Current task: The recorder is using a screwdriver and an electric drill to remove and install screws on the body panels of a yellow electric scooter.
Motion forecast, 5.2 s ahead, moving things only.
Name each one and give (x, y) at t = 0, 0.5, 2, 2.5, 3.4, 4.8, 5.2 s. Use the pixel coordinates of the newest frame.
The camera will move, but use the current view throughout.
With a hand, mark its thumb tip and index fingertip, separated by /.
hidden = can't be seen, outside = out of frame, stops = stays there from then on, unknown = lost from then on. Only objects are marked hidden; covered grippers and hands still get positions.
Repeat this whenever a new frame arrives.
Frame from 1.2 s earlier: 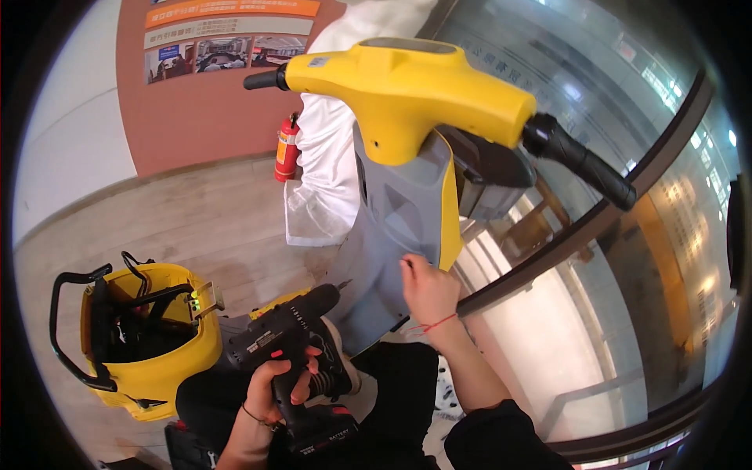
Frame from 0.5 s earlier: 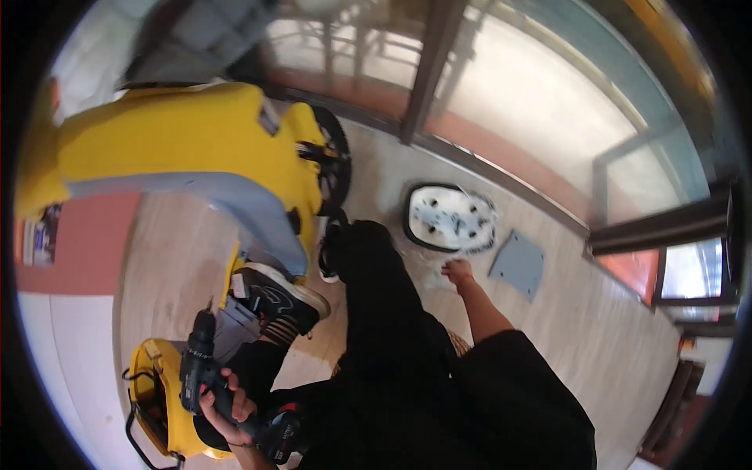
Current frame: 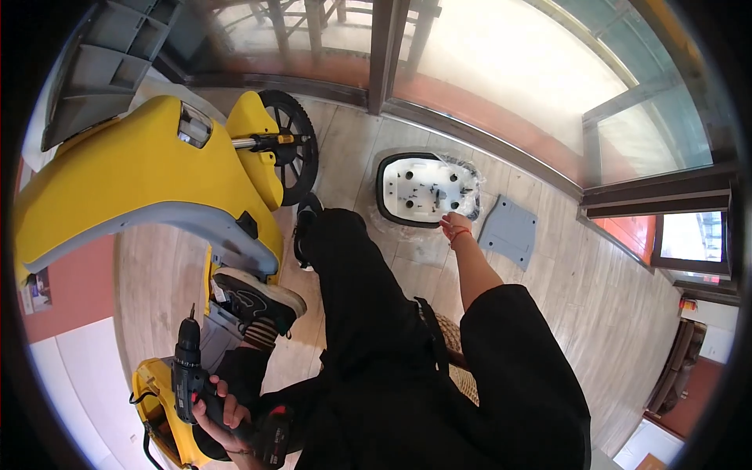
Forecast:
black cordless electric drill: (188, 376) (178, 376) (70, 277) (60, 269) (37, 264) hidden (29, 264)
left hand: (196, 399)/(209, 379) (188, 397)/(202, 376) (71, 288)/(71, 281) (65, 283)/(59, 268) (49, 273)/(54, 258) (54, 266)/(49, 244) (55, 265)/(50, 242)
right hand: (447, 212)/(444, 213) (402, 185)/(404, 196) unknown

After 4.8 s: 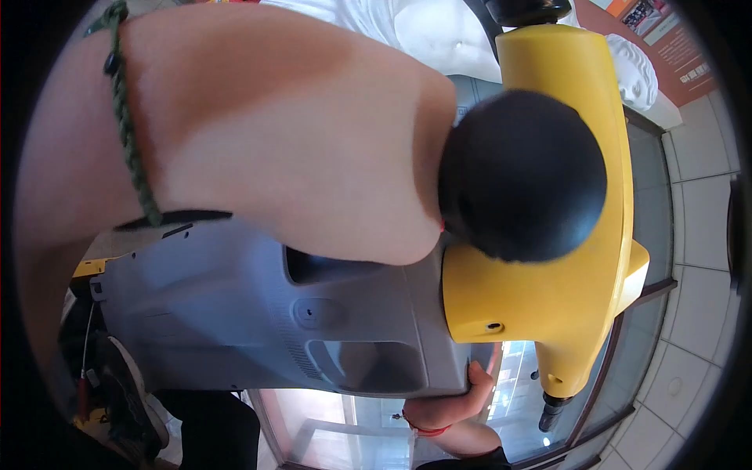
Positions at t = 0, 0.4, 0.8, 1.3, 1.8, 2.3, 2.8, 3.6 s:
black cordless electric drill: (517, 179) (503, 155) (506, 125) (471, 151) (442, 136) (395, 131) (244, 142) outside
left hand: (379, 220)/(389, 163) (375, 233)/(385, 165) (358, 246)/(373, 166) (363, 260)/(373, 176) (376, 255)/(376, 197) (353, 251)/(361, 210) (220, 260)/(255, 216) outside
right hand: (485, 366)/(480, 320) (483, 364)/(476, 322) (485, 363)/(471, 322) (490, 363)/(479, 318) (482, 368)/(479, 324) (483, 365)/(481, 320) (472, 363)/(477, 317) outside

